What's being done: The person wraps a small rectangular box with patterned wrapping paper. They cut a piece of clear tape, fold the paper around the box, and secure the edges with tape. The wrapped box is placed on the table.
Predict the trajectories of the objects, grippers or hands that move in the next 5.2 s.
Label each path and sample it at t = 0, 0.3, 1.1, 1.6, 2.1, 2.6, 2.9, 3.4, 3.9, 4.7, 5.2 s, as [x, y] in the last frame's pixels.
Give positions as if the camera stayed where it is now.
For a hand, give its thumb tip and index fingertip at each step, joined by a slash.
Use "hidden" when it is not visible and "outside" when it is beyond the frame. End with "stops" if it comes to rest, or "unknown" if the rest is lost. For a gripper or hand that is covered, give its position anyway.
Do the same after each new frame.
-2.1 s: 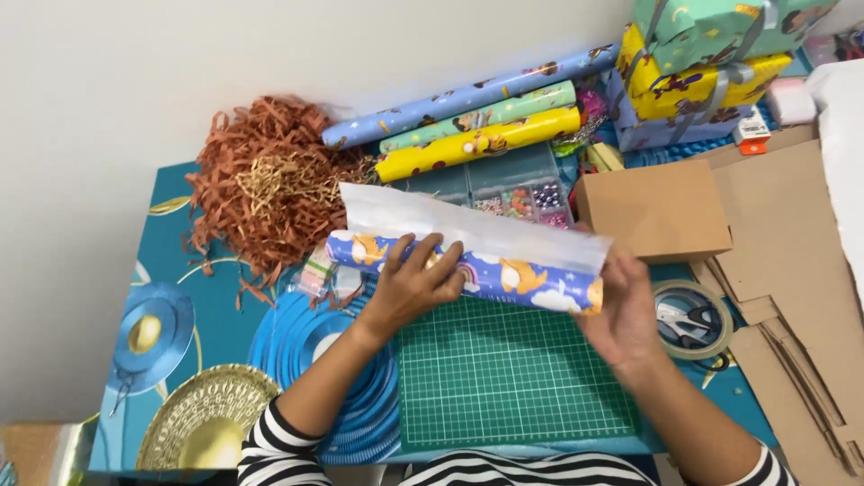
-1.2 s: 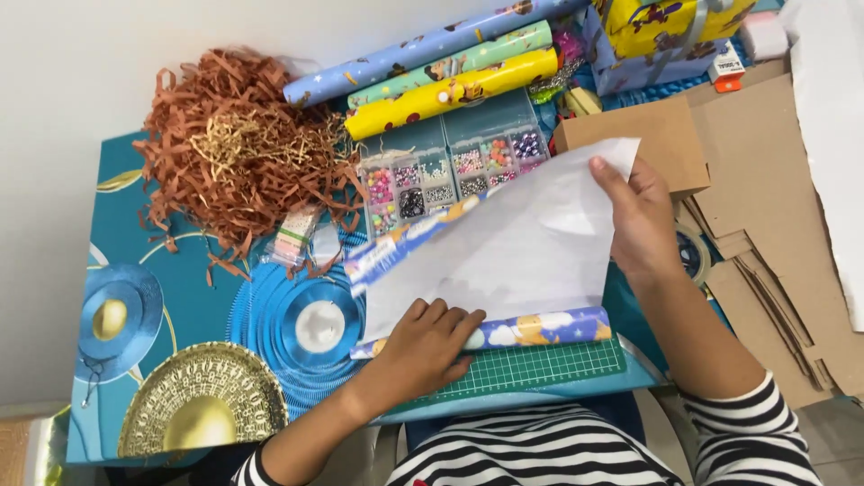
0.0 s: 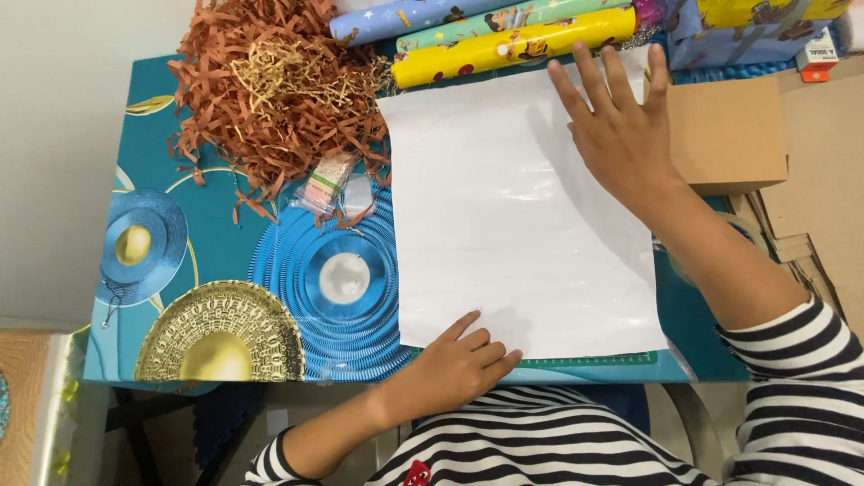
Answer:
purple patterned wrapping paper: [524, 216] [520, 218] [515, 196] [513, 214] [517, 219] [527, 283] [521, 258] [525, 254] stops
small brown cardboard box: [722, 132] [722, 132] [722, 132] [722, 132] [745, 109] [540, 273] [530, 282] [528, 261] [536, 252] hidden hidden
left hand: [492, 363]/[520, 355] [494, 372]/[516, 356] [497, 373]/[525, 330] [493, 375]/[511, 337] [497, 360]/[512, 337] [507, 392]/[516, 392] [482, 332]/[493, 329] [483, 279]/[486, 274] [497, 238]/[512, 195] [519, 300]/[514, 244] [518, 294]/[513, 248]
right hand: [573, 115]/[553, 60] [533, 135]/[543, 98] [703, 217]/[694, 99] [699, 203]/[688, 97] [746, 184]/[775, 63] [563, 322]/[525, 234] [575, 342]/[550, 278] [574, 293]/[580, 288] [575, 281]/[577, 271] [576, 265]/[579, 260] [575, 264]/[574, 242]

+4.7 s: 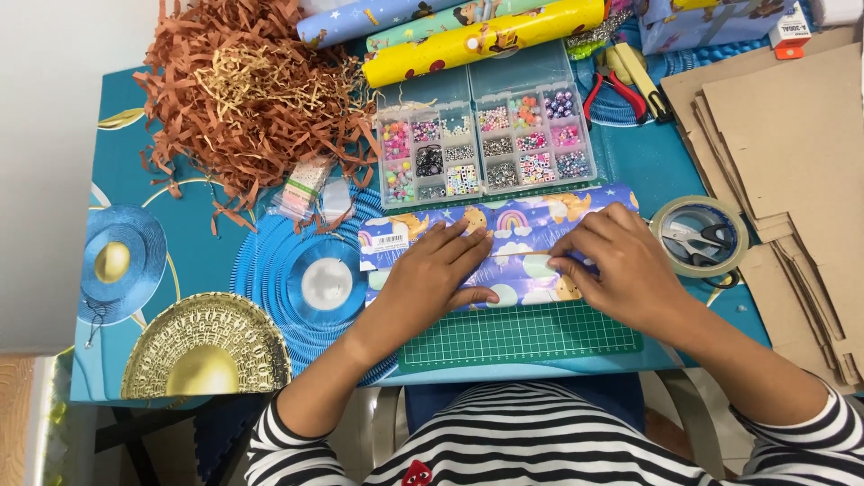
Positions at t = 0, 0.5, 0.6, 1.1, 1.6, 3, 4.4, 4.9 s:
left hand: [500, 298]/[492, 242] [499, 292]/[492, 246] [498, 289]/[492, 246] [499, 289]/[490, 247] [495, 292]/[492, 245] [501, 314]/[489, 251] [500, 313]/[484, 246] [495, 292]/[479, 254]
right hand: [556, 260]/[558, 254] [553, 259]/[551, 237] [555, 261]/[552, 237] [550, 265]/[546, 244] [517, 318]/[525, 263] [525, 307]/[520, 249] [526, 285]/[525, 238] [533, 263]/[538, 254]

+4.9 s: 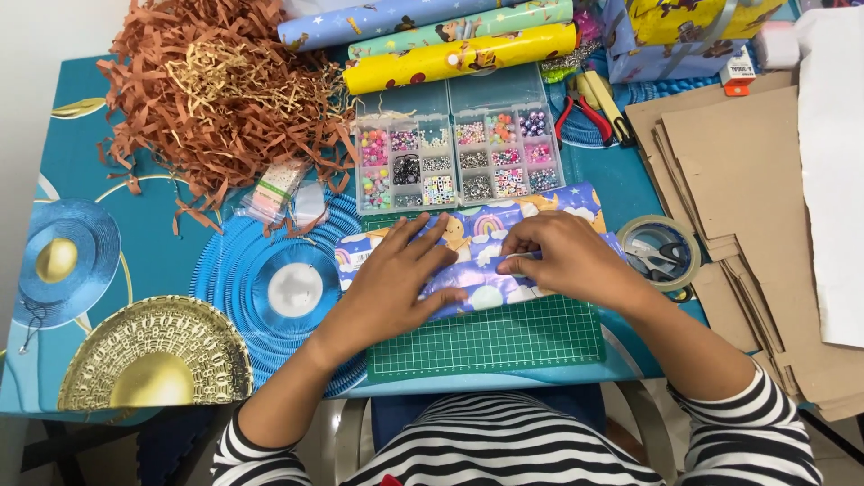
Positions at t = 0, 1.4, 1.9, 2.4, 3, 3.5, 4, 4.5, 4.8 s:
left hand: [467, 298]/[452, 260] [486, 292]/[480, 260] [488, 292]/[483, 260] [487, 290]/[471, 257] [478, 302]/[475, 266] [482, 281]/[473, 247] [465, 284]/[473, 251] [473, 278]/[473, 252] [473, 275]/[472, 247]
right hand: [504, 271]/[509, 262] [493, 263]/[491, 202] [492, 275]/[480, 232] [500, 303]/[494, 250] [502, 309]/[490, 258] [501, 303]/[498, 262] [452, 321]/[435, 306] [465, 336]/[456, 327] [462, 329]/[451, 330]

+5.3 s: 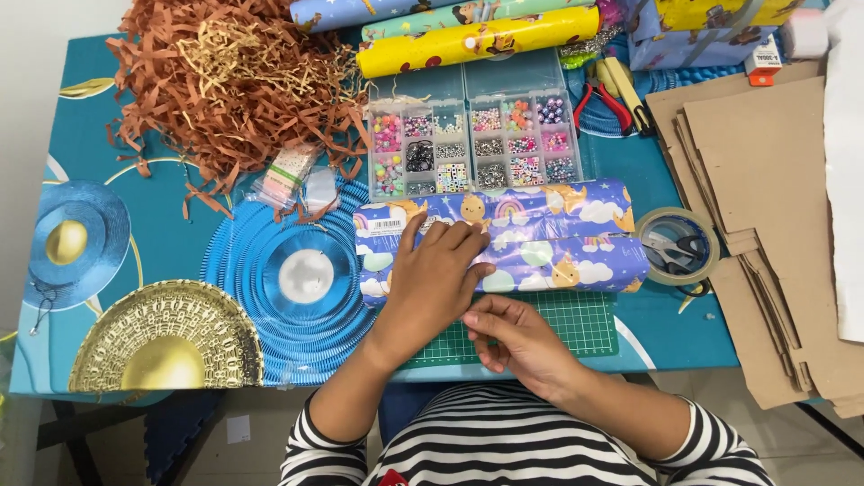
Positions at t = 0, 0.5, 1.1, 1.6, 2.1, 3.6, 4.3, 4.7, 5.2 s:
left hand: [487, 263]/[487, 236] [492, 265]/[490, 220] [493, 264]/[490, 226] [485, 256]/[491, 224] [481, 255]/[483, 218] [486, 255]/[480, 251] [480, 237]/[483, 216] [461, 267]/[467, 212] [433, 266]/[418, 218]
right hand: [466, 315]/[470, 328] [520, 314]/[520, 272] [533, 259]/[532, 162] [533, 256]/[531, 158] [515, 258]/[514, 235] [508, 238]/[529, 212] [540, 324]/[505, 213] [593, 234]/[487, 235] [553, 226]/[543, 170]

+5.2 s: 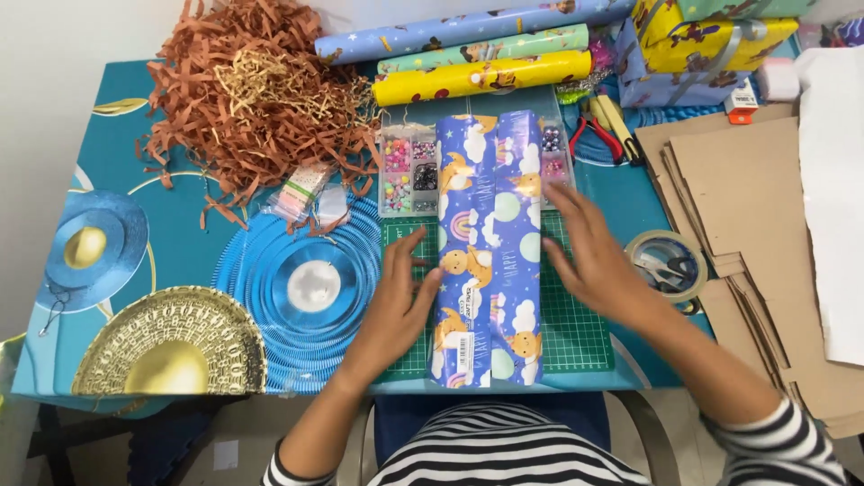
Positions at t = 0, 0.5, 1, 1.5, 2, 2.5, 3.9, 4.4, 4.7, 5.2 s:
purple patterned wrapping paper: [489, 250] [480, 224] [483, 218] [485, 208] [461, 273] [464, 264] [461, 263] stops
left hand: [437, 272]/[424, 229] [441, 280]/[427, 220] [449, 286]/[448, 241] [459, 282]/[466, 233] [475, 339]/[506, 317] [497, 320]/[511, 251] [520, 317]/[528, 288] [520, 316]/[531, 292] [517, 314]/[526, 296] [520, 316]/[524, 298]
right hand: [549, 241]/[539, 188] [527, 256]/[545, 182] [522, 288]/[523, 259] [518, 279]/[515, 273] [534, 268]/[502, 242] [513, 319]/[532, 285] [564, 299]/[579, 264] [525, 320]/[534, 298] [546, 316]/[548, 278] [528, 341]/[537, 285]

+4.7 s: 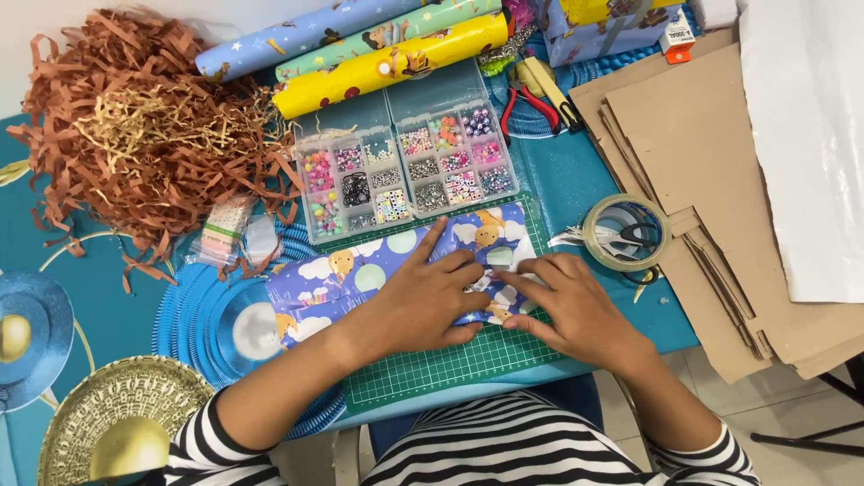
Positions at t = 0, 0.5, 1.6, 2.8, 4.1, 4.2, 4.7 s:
left hand: [475, 324]/[483, 302] [478, 325]/[482, 304] [475, 325]/[482, 306] [480, 328]/[476, 285] [477, 279]/[460, 272] [477, 279]/[464, 272] [482, 281]/[469, 274]
right hand: [504, 323]/[501, 279] [490, 352]/[492, 288] [483, 277]/[480, 248] [469, 237]/[454, 199] [509, 341]/[493, 302] [513, 310]/[500, 301] [500, 298]/[504, 292]

